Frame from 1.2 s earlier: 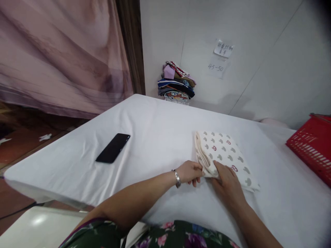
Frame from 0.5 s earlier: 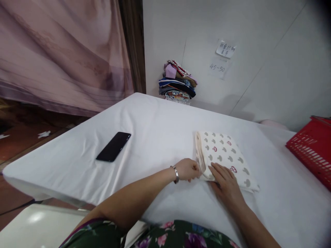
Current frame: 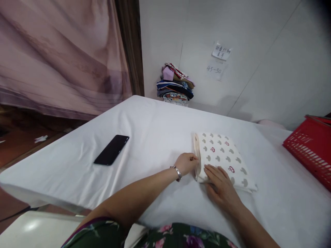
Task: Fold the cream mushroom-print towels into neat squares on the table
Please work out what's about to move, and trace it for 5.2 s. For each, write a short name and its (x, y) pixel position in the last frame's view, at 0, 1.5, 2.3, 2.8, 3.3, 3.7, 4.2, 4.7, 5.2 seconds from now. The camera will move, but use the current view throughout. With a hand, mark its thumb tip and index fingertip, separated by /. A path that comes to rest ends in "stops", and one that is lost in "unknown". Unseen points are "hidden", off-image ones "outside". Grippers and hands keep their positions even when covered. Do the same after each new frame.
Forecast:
cream mushroom-print towel: (220, 159) (221, 159) (221, 158) (219, 158) (215, 159) (216, 159) (210, 144) (203, 137) (205, 135)
left hand: (198, 162)/(198, 163) (200, 151)/(198, 155) (198, 140)/(197, 144) (199, 133)/(196, 141) (197, 135)/(193, 137) (202, 139)/(192, 134) (194, 128)/(184, 123) (188, 129)/(180, 123) (203, 156)/(207, 149)
right hand: (210, 184)/(203, 170) (207, 187)/(200, 172) (207, 187)/(200, 171) (206, 189)/(200, 170) (221, 178)/(218, 163) (237, 155)/(240, 152) (226, 138)/(230, 129) (224, 134)/(223, 134) (227, 146)/(228, 139)

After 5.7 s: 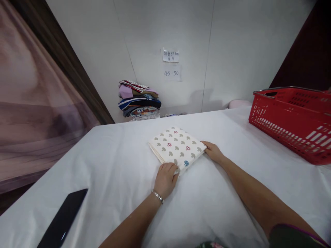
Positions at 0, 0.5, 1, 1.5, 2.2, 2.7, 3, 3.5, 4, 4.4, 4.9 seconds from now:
left hand: (176, 173)/(180, 169) (175, 177)/(173, 166) (171, 179)/(171, 178) (176, 180)/(175, 180) (175, 179)/(177, 175) (176, 179)/(179, 177) (169, 175)/(172, 172) (167, 171)/(168, 170) (162, 169)/(164, 169) (151, 160)/(151, 155) (152, 150)/(154, 152)
right hand: (204, 148)/(199, 143) (200, 159)/(195, 146) (177, 174)/(170, 170) (181, 175)/(173, 171) (181, 174)/(175, 166) (179, 176)/(175, 164) (180, 171)/(179, 159) (178, 180)/(173, 168) (174, 180)/(168, 167) (182, 179)/(169, 171) (181, 176)/(170, 169)

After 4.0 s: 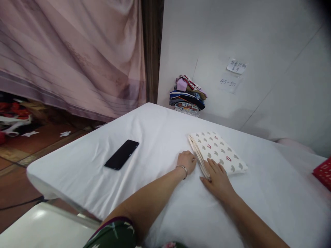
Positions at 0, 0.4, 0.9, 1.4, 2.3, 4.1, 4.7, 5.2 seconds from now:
cream mushroom-print towel: (216, 152) (215, 151) (217, 152) (216, 151) (214, 150) (211, 159) (219, 169) (219, 169)
left hand: (196, 160)/(196, 161) (188, 148)/(188, 144) (190, 140)/(190, 143) (189, 139)/(189, 140) (190, 132)/(189, 132) (196, 152)/(189, 150) (202, 151)/(202, 157) (207, 155)/(201, 154)
right hand: (204, 176)/(203, 162) (213, 179)/(204, 166) (214, 177)/(208, 164) (214, 176)/(209, 164) (214, 177)/(206, 164) (225, 153)/(227, 150) (236, 167)/(232, 168) (233, 160)/(230, 163)

